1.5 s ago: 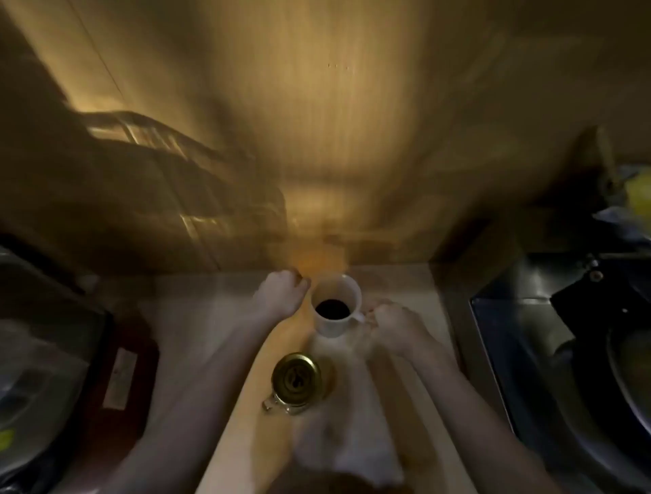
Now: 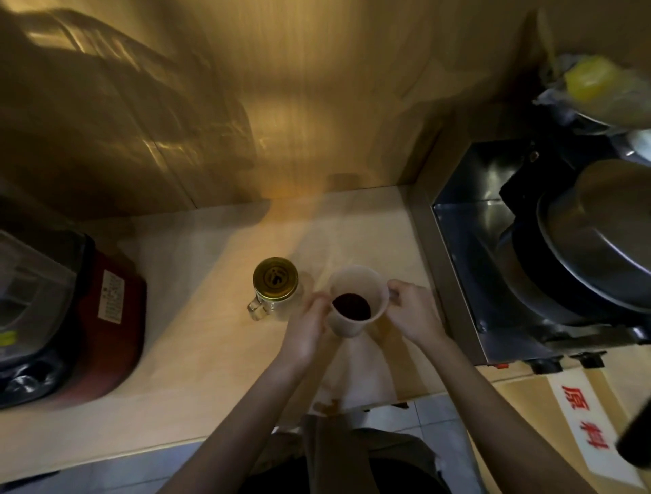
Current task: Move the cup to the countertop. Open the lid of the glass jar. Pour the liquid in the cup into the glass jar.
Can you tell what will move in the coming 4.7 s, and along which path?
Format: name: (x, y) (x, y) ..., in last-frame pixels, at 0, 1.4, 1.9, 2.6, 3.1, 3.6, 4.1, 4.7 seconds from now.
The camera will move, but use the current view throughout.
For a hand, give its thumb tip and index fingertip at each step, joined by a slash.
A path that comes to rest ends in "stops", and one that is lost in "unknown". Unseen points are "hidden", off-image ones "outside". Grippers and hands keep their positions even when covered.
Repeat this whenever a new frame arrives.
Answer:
translucent plastic measuring cup: (355, 300) hidden (351, 319) (351, 319) (351, 319) (351, 319) (353, 321) (343, 279)
gold metal lid with white underside: (275, 278) (270, 277) (298, 245) (325, 266) stops
left hand: (329, 292)/(338, 292) (298, 306)/(246, 261) (298, 300)/(267, 265) (298, 309)/(272, 266) (298, 308)/(271, 265) (302, 308)/(273, 266) (295, 312)/(266, 266) (239, 291)/(256, 290)
right hand: (384, 299)/(385, 303) (249, 292)/(263, 237) (280, 261)/(290, 227) (324, 286)/(327, 248) (331, 267)/(333, 240) (386, 277)/(377, 291) (392, 312)/(385, 327) (376, 268)/(368, 276)

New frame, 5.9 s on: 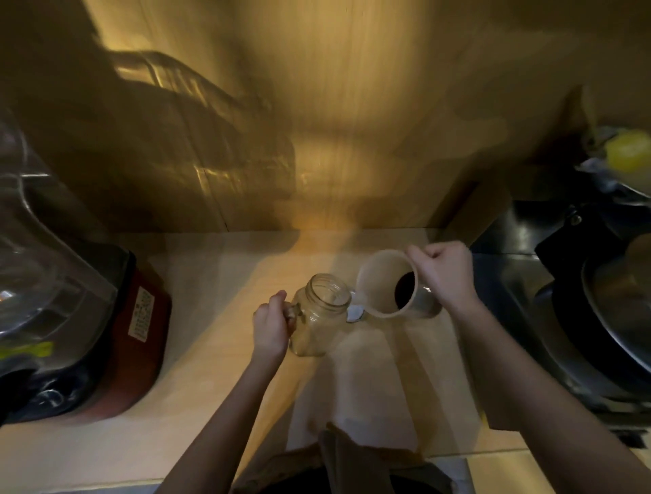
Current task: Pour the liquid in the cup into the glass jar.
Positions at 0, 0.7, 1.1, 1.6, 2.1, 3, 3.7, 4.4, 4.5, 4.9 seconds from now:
translucent plastic measuring cup: (397, 286) (369, 259) (370, 245) (369, 231) (370, 228) (376, 222) (374, 216) (377, 210) stops
glass jar with handle: (319, 315) (317, 307) (321, 297) (323, 295) (324, 298) (328, 299) (325, 295) stops
left hand: (283, 293)/(286, 318) (294, 278)/(284, 314) (298, 269)/(290, 305) (299, 263)/(290, 300) (298, 266)/(293, 302) (304, 265)/(298, 301) (301, 262)/(296, 298) (299, 259)/(292, 295) stops
right hand: (407, 247)/(418, 275) (373, 208)/(400, 237) (370, 194)/(390, 224) (363, 186)/(384, 214) (353, 191)/(373, 218) (356, 191)/(378, 217) (349, 187)/(376, 211) (345, 184)/(373, 206) stops

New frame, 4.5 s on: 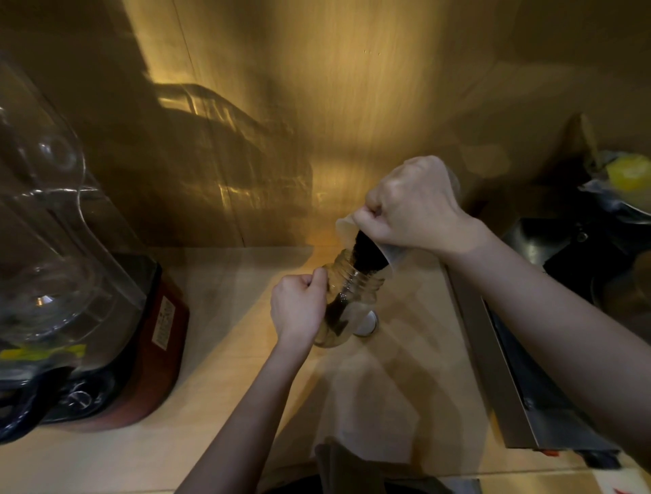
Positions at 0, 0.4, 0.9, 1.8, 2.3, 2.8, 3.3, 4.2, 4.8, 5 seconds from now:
translucent plastic measuring cup: (395, 221) (395, 219) (393, 216) (387, 202) (386, 200) (384, 197) (385, 196) (381, 192) (381, 187) (381, 184)
left hand: (318, 270)/(314, 300) (316, 268)/(312, 299) (319, 265)/(320, 296) (313, 261)/(314, 294) (313, 262)/(315, 293) (312, 264)/(314, 293) (312, 263)/(314, 294) stops
right hand: (366, 197)/(389, 218) (366, 197)/(391, 218) (366, 202)/(390, 220) (347, 195)/(376, 212) (346, 196)/(374, 212) (342, 194)/(373, 211) (345, 191)/(375, 209) (337, 187)/(367, 210) (340, 186)/(369, 210) (343, 183)/(375, 206)

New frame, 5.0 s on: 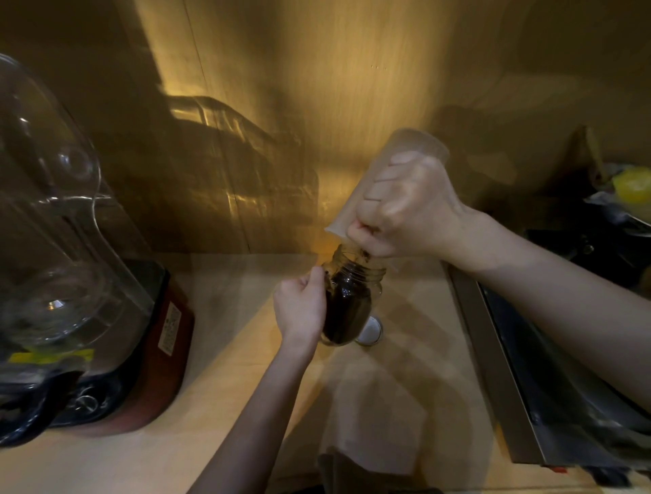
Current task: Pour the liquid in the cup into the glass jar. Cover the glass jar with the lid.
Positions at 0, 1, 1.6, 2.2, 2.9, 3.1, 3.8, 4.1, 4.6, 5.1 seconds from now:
translucent plastic measuring cup: (388, 196) (393, 169) (396, 169) (387, 262) (354, 265) (350, 265) (351, 271) stops
glass jar with handle: (349, 298) (351, 277) (348, 269) (329, 314) (325, 330) (326, 335) (327, 345) (327, 345) (326, 343) (320, 341)
gold metal lid with white underside: (368, 330) (368, 330) (368, 330) (368, 330) (368, 330) (368, 330) (368, 330) (364, 330) (368, 321) (337, 327)
left hand: (316, 267)/(322, 299) (318, 243)/(323, 275) (313, 238)/(322, 267) (295, 287)/(302, 307) (300, 322)/(306, 339) (301, 325)/(306, 342) (304, 330)/(311, 343) (302, 326)/(308, 345) (336, 372)/(313, 315) (337, 361)/(317, 317)
right hand: (351, 195)/(381, 218) (363, 178)/(389, 196) (383, 153)/(404, 181) (406, 233)/(405, 249) (376, 261)/(381, 266) (373, 266)/(377, 269) (393, 296)/(391, 294) (351, 352)/(370, 317) (365, 347)/(360, 289) (334, 355)/(317, 290)

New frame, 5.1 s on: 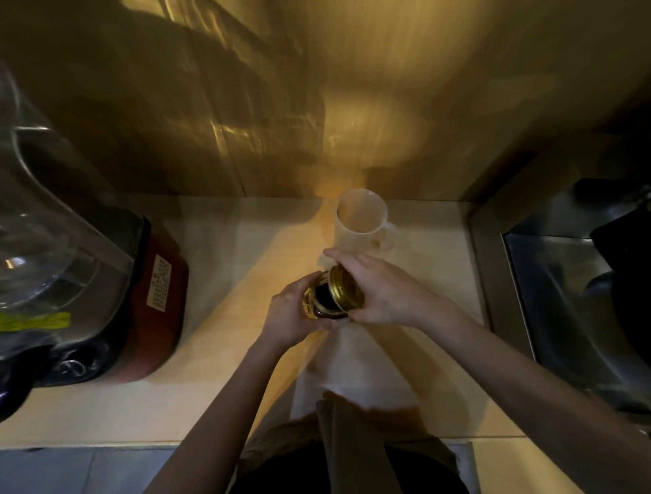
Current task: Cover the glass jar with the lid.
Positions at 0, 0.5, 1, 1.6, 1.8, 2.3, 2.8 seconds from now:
gold metal lid with white underside: (345, 288) (328, 290) (330, 292) (333, 293) (333, 293) (333, 291) (333, 279)
right hand: (341, 318)/(323, 246) (327, 314)/(320, 270) (304, 293)/(348, 283) (325, 299)/(358, 285) (341, 320)/(314, 260) (334, 322)/(326, 268) (332, 310)/(330, 256)

